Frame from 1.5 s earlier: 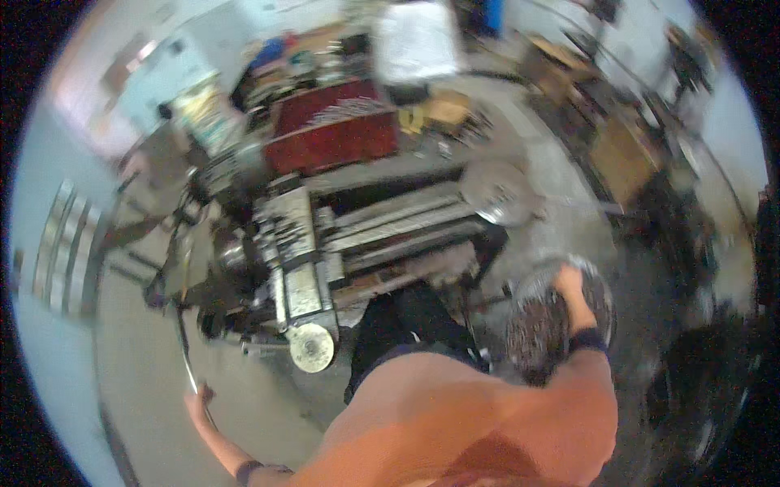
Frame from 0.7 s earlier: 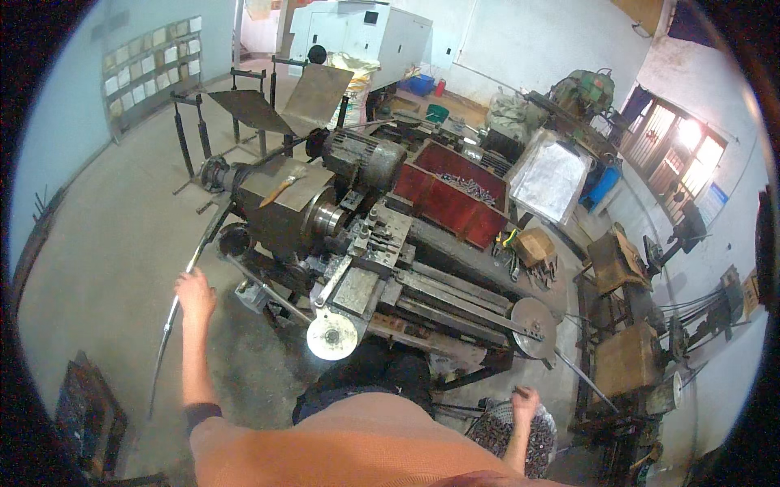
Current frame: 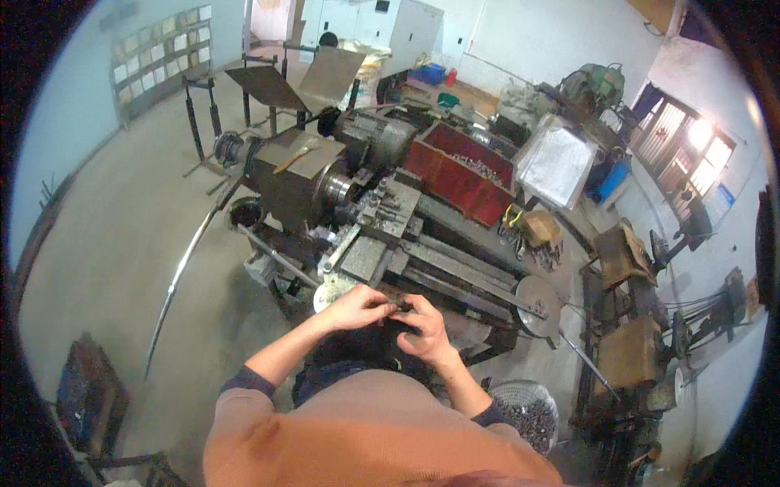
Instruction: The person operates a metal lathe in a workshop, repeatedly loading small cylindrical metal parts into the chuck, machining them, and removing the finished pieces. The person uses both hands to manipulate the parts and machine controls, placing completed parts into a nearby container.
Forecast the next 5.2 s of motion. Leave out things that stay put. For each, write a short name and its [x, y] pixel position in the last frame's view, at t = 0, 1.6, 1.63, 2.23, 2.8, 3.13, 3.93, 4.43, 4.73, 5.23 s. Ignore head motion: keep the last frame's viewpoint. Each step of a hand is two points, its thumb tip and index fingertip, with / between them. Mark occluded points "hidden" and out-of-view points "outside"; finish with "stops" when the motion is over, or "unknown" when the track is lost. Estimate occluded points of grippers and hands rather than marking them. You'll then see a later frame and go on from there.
long curved steel clamping lever: [178, 273] [170, 258] [163, 251] [165, 233] stops
steel feed lever with bright disc: [283, 259] [283, 259] [283, 259] [283, 259] [283, 259] [282, 269] [284, 272] [275, 270] [260, 295] [264, 293]
steel feed lever with grey disc: [589, 363] [589, 363] [589, 363] [589, 363] [585, 363] [581, 367] [554, 383] [576, 372] [568, 384] [555, 385]
small cylindrical metal part: [396, 307] [358, 199] [359, 198] hidden hidden hidden hidden hidden hidden hidden
left hand: [394, 308]/[388, 313] [162, 268]/[160, 267] [155, 266]/[154, 266] [218, 257]/[210, 253] [243, 273]/[240, 267] [239, 230]/[240, 237] [248, 236]/[248, 236] [236, 235]/[230, 234] [201, 291]/[195, 291] [203, 286]/[197, 283]
right hand: [402, 335]/[397, 314] [360, 207]/[364, 202] [358, 208]/[364, 202] [420, 217]/[416, 198] [569, 349]/[574, 339] [572, 366]/[580, 365] [548, 388]/[555, 390] [569, 366]/[577, 370] [562, 380]/[570, 384] [549, 388]/[555, 394]

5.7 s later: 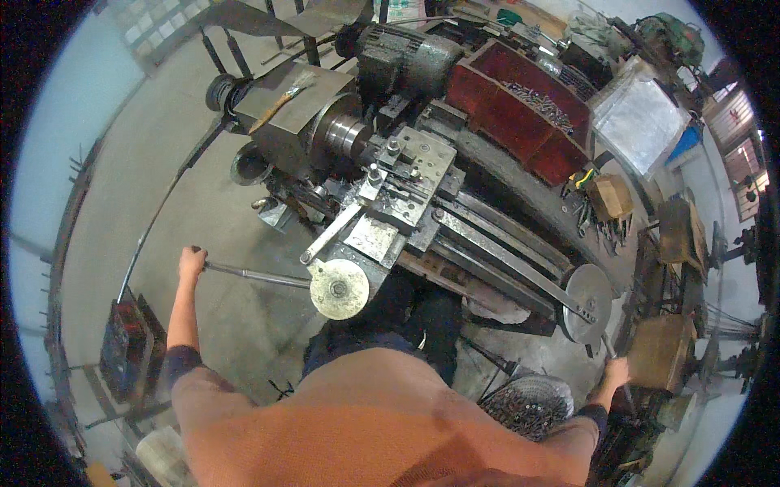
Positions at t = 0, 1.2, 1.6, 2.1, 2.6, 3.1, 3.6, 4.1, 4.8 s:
long curved steel clamping lever: [158, 209] [158, 209] [156, 225] [177, 234] [148, 257] [148, 257] [175, 241] [148, 211] [157, 212]
small cylindrical metal part: hidden hidden [363, 139] [360, 140] [351, 170] [370, 143] [369, 145] [376, 145] hidden
left hand: [203, 251]/[201, 251] [255, 206]/[250, 200] [152, 234]/[148, 238] [192, 232]/[182, 237] [347, 167]/[359, 176] [235, 175]/[233, 167] [191, 245]/[183, 246] [153, 215]/[152, 210] [261, 198]/[263, 196]
right hand: [610, 358]/[618, 362] [558, 243]/[564, 223] [367, 146]/[372, 139] [374, 152]/[364, 137] [367, 211]/[351, 186] [381, 151]/[381, 145] [376, 151]/[376, 145] [380, 149]/[380, 142] [580, 304]/[585, 291]

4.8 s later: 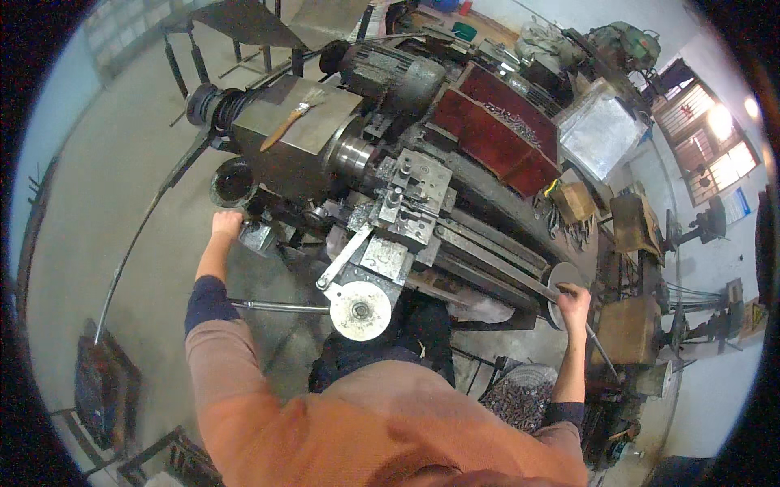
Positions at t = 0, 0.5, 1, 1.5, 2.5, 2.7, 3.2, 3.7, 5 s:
long curved steel clamping lever: [140, 229] [140, 229] [140, 229] [140, 229] [140, 229] [140, 229] [140, 229] [140, 229] [175, 275]
steel feed lever with bright disc: [268, 306] [263, 305] [262, 307] [263, 304] [295, 261] [289, 262] [298, 255] [287, 256] [287, 256]
steel feed lever with grey disc: [602, 351] [598, 348] [565, 366] [561, 364] [562, 368] [572, 361] [593, 355] [599, 351] [599, 351]
left hand: [237, 222]/[238, 220] [204, 277]/[201, 278] [189, 272]/[190, 272] [187, 266]/[185, 263] [244, 204]/[237, 200] [237, 206]/[230, 202] [249, 202]/[246, 206] [257, 227]/[246, 224] [180, 283]/[166, 291]
right hand: [560, 295]/[562, 284] [586, 339]/[594, 337] [559, 367]/[564, 367] [554, 367]/[563, 365] [556, 368]/[562, 373] [564, 357]/[572, 362] [581, 347]/[594, 342] [532, 366]/[540, 359] [376, 183]/[379, 172]

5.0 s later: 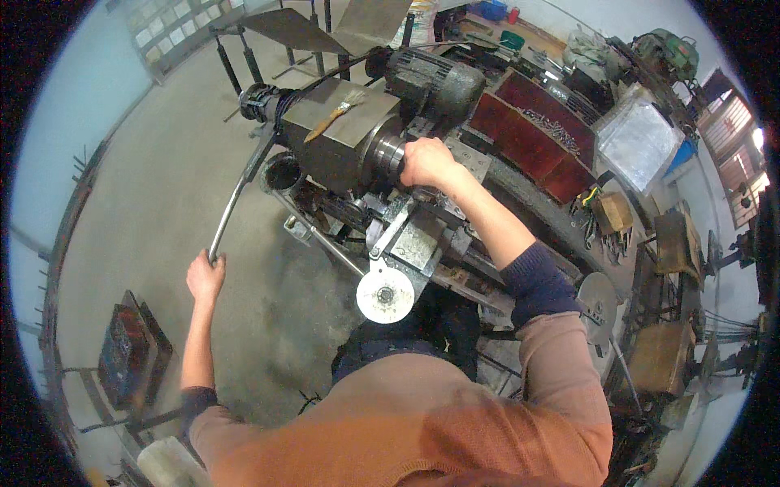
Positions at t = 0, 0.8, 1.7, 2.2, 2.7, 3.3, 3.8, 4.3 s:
long curved steel clamping lever: [217, 243] [234, 217] [210, 216] [220, 210] [216, 206] [229, 233] [229, 233] [218, 217]
small cylindrical metal part: [403, 159] [503, 229] [549, 286] hidden hidden hidden hidden hidden
small cylindrical metal part: hidden hidden hidden hidden hidden [541, 295] [477, 257] [415, 161]
left hand: [222, 257]/[207, 263] [225, 230]/[227, 227] [209, 226]/[211, 222] [227, 225]/[225, 222] [227, 225]/[222, 220] [413, 221]/[414, 194] [475, 264]/[466, 262] [228, 209]/[224, 200]
right hand: [411, 177]/[415, 168] [501, 271]/[498, 238] [539, 303]/[547, 285] [559, 406]/[565, 404] [556, 396]/[560, 399] [531, 333]/[537, 300] [487, 291]/[480, 271] [421, 178]/[416, 168]

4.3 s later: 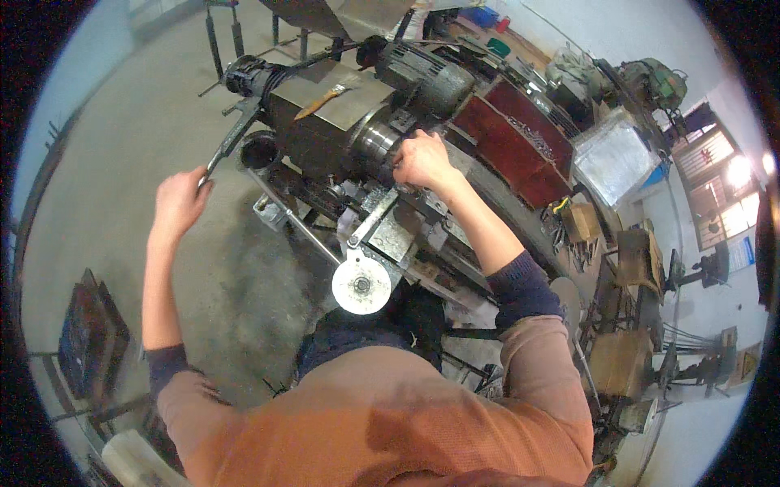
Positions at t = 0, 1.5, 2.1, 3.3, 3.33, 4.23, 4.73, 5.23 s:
long curved steel clamping lever: [195, 191] [159, 183] stops
steel feed lever with bright disc: [296, 219] [296, 219] [296, 219] [307, 231] [306, 231] [261, 274] [269, 266] [262, 269]
steel feed lever with grey disc: [590, 384] [590, 384] [583, 357] [554, 383] [552, 383] [560, 387] [552, 385] [585, 366]
left hand: [204, 184]/[200, 174] [257, 194]/[251, 192] [232, 224]/[229, 214] [269, 173]/[270, 176] [269, 173]/[270, 176] [200, 252]/[194, 249] [204, 243]/[199, 239] [198, 225]/[192, 222]
right hand: [405, 172]/[401, 161] [454, 199]/[455, 179] [570, 338]/[578, 329] [546, 383]/[551, 387] [545, 383]/[550, 387] [555, 381]/[559, 388] [544, 383]/[549, 392] [576, 361]/[584, 364]

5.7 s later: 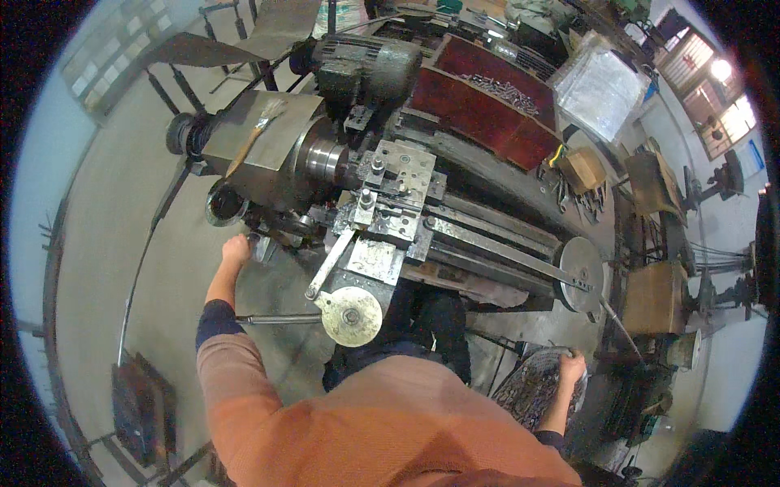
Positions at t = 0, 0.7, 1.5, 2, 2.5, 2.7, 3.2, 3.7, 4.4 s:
long curved steel clamping lever: [143, 258] [143, 258] [173, 299] [161, 322] [161, 322] [161, 322] [172, 311] [163, 294] [142, 267]
small cylindrical metal part: hidden hidden [344, 158] [337, 199] [336, 211] [336, 194] [349, 161] [355, 160] [361, 158]
left hand: [253, 244]/[244, 243] [235, 248]/[230, 242] [185, 287]/[175, 301] [321, 196]/[341, 204] [330, 209]/[333, 213] [299, 211]/[301, 206] [175, 310]/[165, 307] [165, 300]/[160, 299] [192, 231]/[189, 227]
right hand: [565, 355]/[576, 349] [542, 226]/[545, 205] [353, 166]/[354, 154] [358, 232]/[337, 214] [356, 240]/[342, 222] [352, 211]/[344, 199] [357, 167]/[359, 161] [358, 167]/[359, 161] [371, 167]/[368, 155]

